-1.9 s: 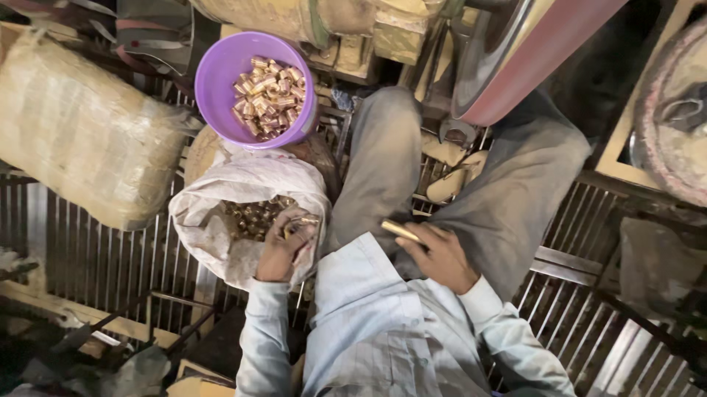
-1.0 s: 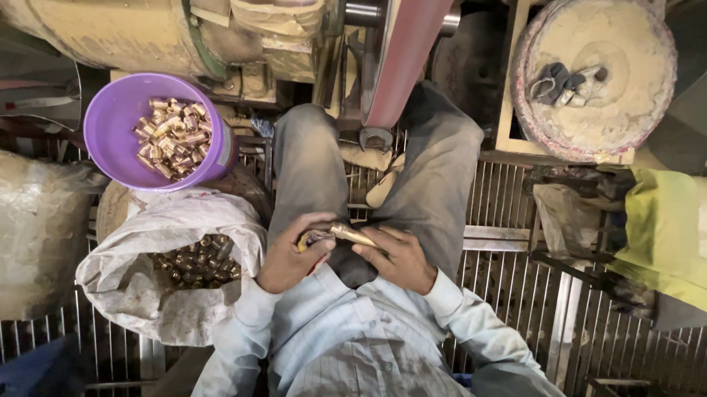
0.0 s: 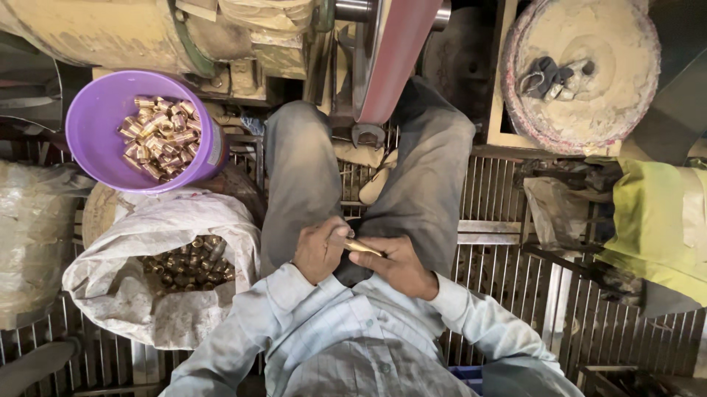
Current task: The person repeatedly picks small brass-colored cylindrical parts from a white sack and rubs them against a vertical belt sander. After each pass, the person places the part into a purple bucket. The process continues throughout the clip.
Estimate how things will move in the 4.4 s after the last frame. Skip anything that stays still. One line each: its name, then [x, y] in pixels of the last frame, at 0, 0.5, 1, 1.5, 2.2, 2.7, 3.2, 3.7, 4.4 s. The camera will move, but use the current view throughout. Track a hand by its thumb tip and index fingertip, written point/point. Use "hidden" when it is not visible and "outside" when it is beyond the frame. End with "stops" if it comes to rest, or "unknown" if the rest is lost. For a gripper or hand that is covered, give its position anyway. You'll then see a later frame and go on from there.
brass holding rod: [366, 249] [387, 230] [395, 220] [395, 148] [395, 134] [399, 133] [395, 137] [392, 132] [387, 135]
small brass cylindrical part: [344, 241] [358, 218] [362, 212] [375, 145] [374, 132] stops
left hand: [346, 227]/[346, 230] [324, 206]/[337, 201] [363, 222]/[370, 201] [376, 153]/[384, 154] [377, 137]/[387, 140] [376, 134]/[385, 139] [379, 144]/[385, 139] [377, 137]/[384, 139] [377, 137]/[382, 138]
right hand: [354, 258]/[349, 242] [377, 238]/[379, 220] [386, 232]/[382, 217] [397, 154]/[397, 138] [394, 138]/[394, 130] [392, 139]/[389, 128] [399, 145]/[400, 128] [397, 138]/[395, 123] [389, 135]/[389, 134]

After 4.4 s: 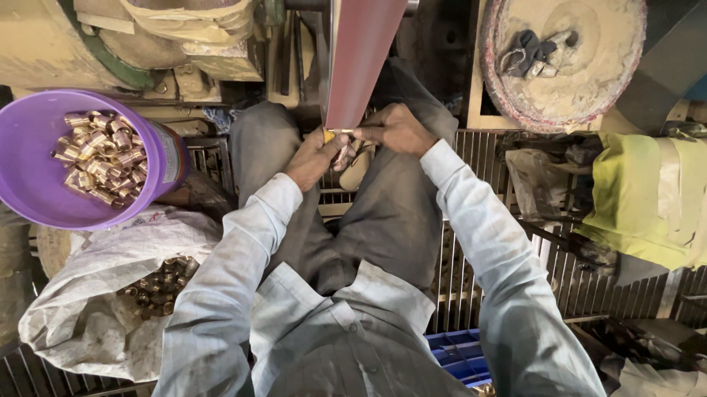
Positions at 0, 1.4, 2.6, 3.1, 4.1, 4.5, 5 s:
brass holding rod: [356, 132] [358, 134] [355, 131] [364, 164] [357, 135] [357, 132] [351, 131]
small brass cylindrical part: [341, 131] [339, 132] [337, 130] [338, 164] [338, 135] stops
left hand: [345, 136]/[351, 136] [347, 141]/[354, 143] [345, 135]/[351, 133] [346, 177]/[343, 151] [347, 143]/[352, 143] [345, 139]/[350, 136] [344, 136]/[349, 134]
right hand: [358, 133]/[359, 130] [366, 143]/[362, 127] [356, 132]/[354, 125] [366, 172]/[363, 157] [364, 141]/[359, 126] [360, 136]/[354, 121] [354, 131]/[355, 127]

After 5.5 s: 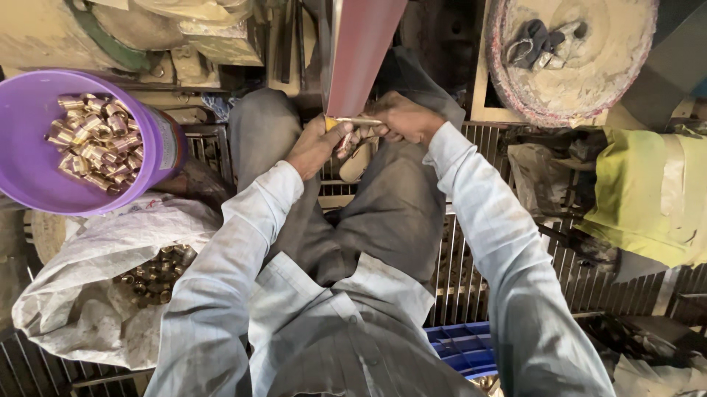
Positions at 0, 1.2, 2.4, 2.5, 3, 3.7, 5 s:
brass holding rod: [368, 121] [363, 126] [354, 187] [348, 203] [329, 242] [330, 229] [329, 236]
small brass cylindrical part: [344, 120] [344, 124] [333, 176] [328, 192] [308, 225] [56, 149] hidden
left hand: [350, 124]/[359, 128] [350, 134]/[358, 132] [334, 194]/[331, 161] [325, 204]/[324, 175] [296, 222]/[309, 196] [69, 153]/[54, 145] [195, 257]/[181, 254]
right hand: [364, 111]/[360, 127] [372, 131]/[366, 118] [361, 177]/[372, 204] [362, 197]/[356, 221] [332, 229]/[327, 257] [339, 237]/[344, 245] [334, 247]/[342, 247]

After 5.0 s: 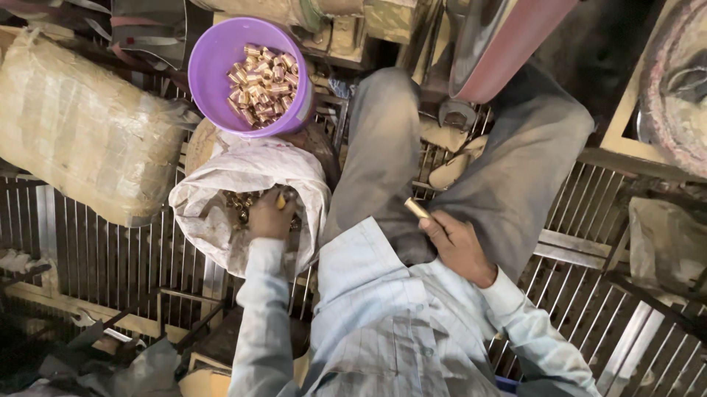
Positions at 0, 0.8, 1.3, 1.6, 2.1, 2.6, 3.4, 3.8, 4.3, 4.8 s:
brass holding rod: [420, 211] [418, 236] [448, 226] [444, 225] [435, 230] [454, 220] [445, 222] [454, 211] [473, 206] [491, 133]
small brass cylindrical part: hidden [398, 230] [421, 211] [425, 215] [429, 223] [439, 200] [435, 211] [437, 196] [443, 190] [468, 126]
left hand: [296, 200]/[286, 195] [393, 238]/[402, 219] [395, 199]/[399, 180] [422, 200]/[427, 202] [433, 207]/[428, 210] [419, 181]/[431, 176] [434, 190]/[433, 198] [422, 168]/[437, 180] [443, 201]/[445, 192] [468, 137]/[473, 143]
right hand: [423, 220]/[429, 226] [419, 249]/[422, 227] [434, 232]/[445, 215] [432, 235]/[446, 216] [443, 230]/[435, 244] [464, 214]/[445, 233] [442, 223]/[439, 239] [459, 218]/[447, 224] [460, 216]/[455, 210] [491, 139]/[498, 122]

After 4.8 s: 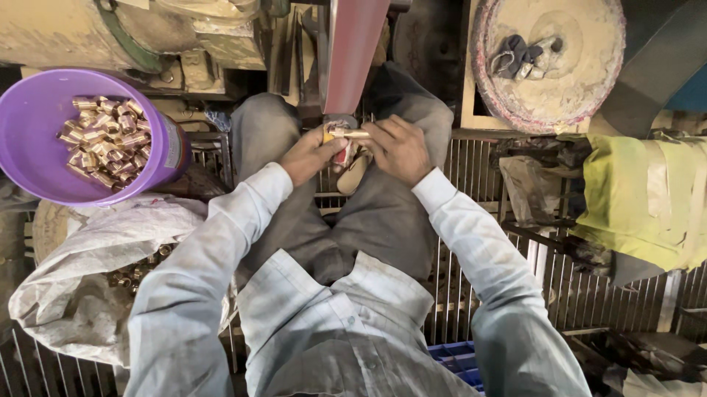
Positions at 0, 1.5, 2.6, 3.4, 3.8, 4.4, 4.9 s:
brass holding rod: [361, 135] [355, 124] [356, 120] [351, 120] [361, 122] [359, 143] [355, 122]
small brass cylindrical part: [340, 132] [335, 122] [335, 120] [334, 119] [336, 122] [339, 143] [336, 122]
left hand: [344, 141]/[351, 145] [341, 124]/[349, 140] [344, 127]/[352, 129] [345, 125]/[350, 130] [344, 129]/[351, 136] [346, 154]/[348, 132] [346, 129]/[354, 131]
right hand: [363, 140]/[363, 123] [354, 127]/[353, 122] [359, 127]/[360, 112] [354, 119]/[355, 116] [354, 113]/[358, 128] [370, 151]/[367, 136] [367, 127]/[360, 113]

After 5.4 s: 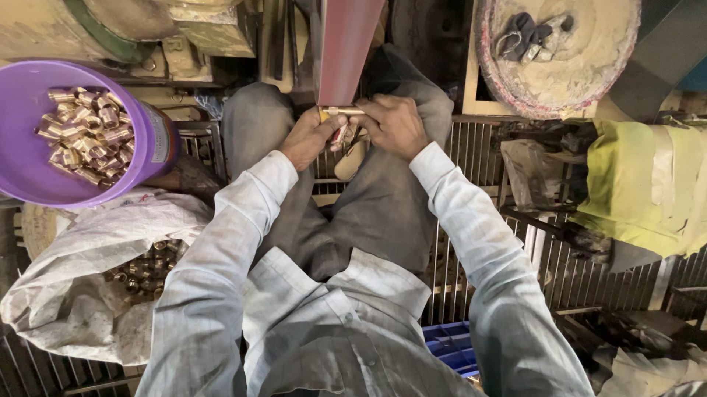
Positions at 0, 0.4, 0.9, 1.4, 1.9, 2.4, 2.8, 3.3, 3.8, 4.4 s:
brass holding rod: [353, 110] [353, 110] [350, 110] [359, 112] [369, 200] [354, 127] [354, 114] [350, 109] [362, 109] [368, 205]
small brass cylindrical part: [334, 110] [333, 110] [333, 110] [334, 109] [345, 196] [333, 125] [333, 113] [333, 109] [333, 109] [342, 199]
left hand: [345, 117]/[354, 122] [344, 116]/[352, 122] [345, 116]/[354, 120] [343, 116]/[351, 119] [355, 209]/[347, 185] [342, 134]/[350, 125] [343, 119]/[350, 123] [345, 116]/[351, 118] [343, 116]/[351, 117] [350, 216]/[349, 185]
right hand: [355, 117]/[356, 103] [354, 115]/[355, 104] [352, 112]/[351, 106] [352, 105]/[363, 120] [373, 202]/[375, 186] [364, 131]/[360, 117] [362, 121]/[358, 104] [355, 108]/[357, 108] [354, 96]/[355, 120] [370, 212]/[371, 190]

